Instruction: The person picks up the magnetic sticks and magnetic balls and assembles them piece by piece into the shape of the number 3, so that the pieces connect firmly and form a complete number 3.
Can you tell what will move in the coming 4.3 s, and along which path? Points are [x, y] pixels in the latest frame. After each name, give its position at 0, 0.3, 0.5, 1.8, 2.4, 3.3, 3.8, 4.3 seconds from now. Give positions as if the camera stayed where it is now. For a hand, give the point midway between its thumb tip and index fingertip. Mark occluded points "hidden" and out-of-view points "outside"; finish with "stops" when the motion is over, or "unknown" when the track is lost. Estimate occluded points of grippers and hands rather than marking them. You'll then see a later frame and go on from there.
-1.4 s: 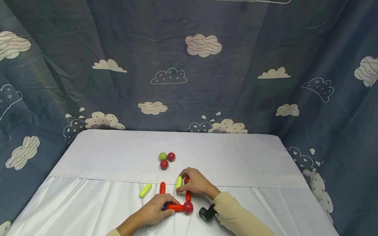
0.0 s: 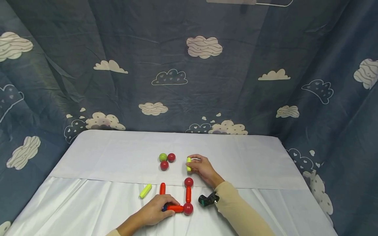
yellow magnetic stick: [189, 164] [189, 166] [189, 168] stops
right hand: [193, 160] [193, 162] [192, 164] [192, 167] [192, 162] [179, 154] [177, 156] [177, 157]

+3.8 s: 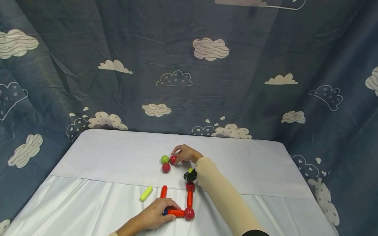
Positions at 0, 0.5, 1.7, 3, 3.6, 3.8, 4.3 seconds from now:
red magnetic ball: [173, 160] [174, 160] [187, 150] [192, 163] stops
right hand: [179, 159] [179, 159] [192, 148] [195, 160] stops

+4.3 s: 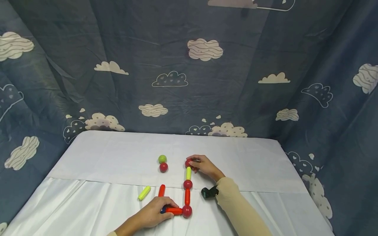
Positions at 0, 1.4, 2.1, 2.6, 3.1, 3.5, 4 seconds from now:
right hand: [193, 161] [195, 161] [197, 169] [194, 171] stops

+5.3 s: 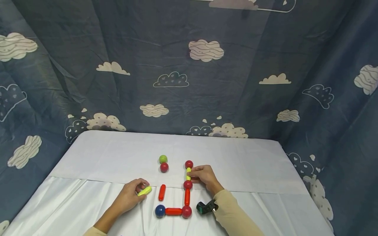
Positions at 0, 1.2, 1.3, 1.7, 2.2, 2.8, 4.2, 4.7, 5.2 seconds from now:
yellow magnetic stick: [145, 191] [157, 174] [159, 171] [168, 162] [175, 160] [178, 162] stops
left hand: [153, 190] [164, 173] [167, 171] [175, 164] [182, 161] [185, 163] [180, 162] [173, 166] [172, 168]

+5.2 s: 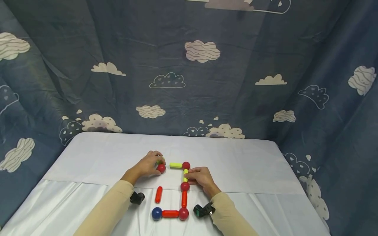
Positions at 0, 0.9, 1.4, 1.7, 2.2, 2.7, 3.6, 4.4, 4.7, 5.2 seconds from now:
left hand: [169, 169] [172, 166] [173, 166] [171, 166] [172, 166] [172, 165] [165, 183] [167, 192] stops

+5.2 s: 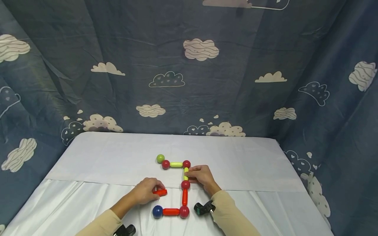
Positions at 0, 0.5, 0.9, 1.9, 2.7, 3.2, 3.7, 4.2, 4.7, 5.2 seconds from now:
red magnetic stick: [160, 193] [163, 186] [167, 183] [174, 184] stops
green magnetic ball: [161, 159] [161, 159] [161, 159] [161, 159] [161, 159] [160, 158] [158, 159] [154, 164] [154, 169] [157, 176]
left hand: [167, 193] [170, 186] [175, 183] [180, 184] [165, 158] [166, 159] [165, 159] [163, 163] [166, 171] [166, 177]

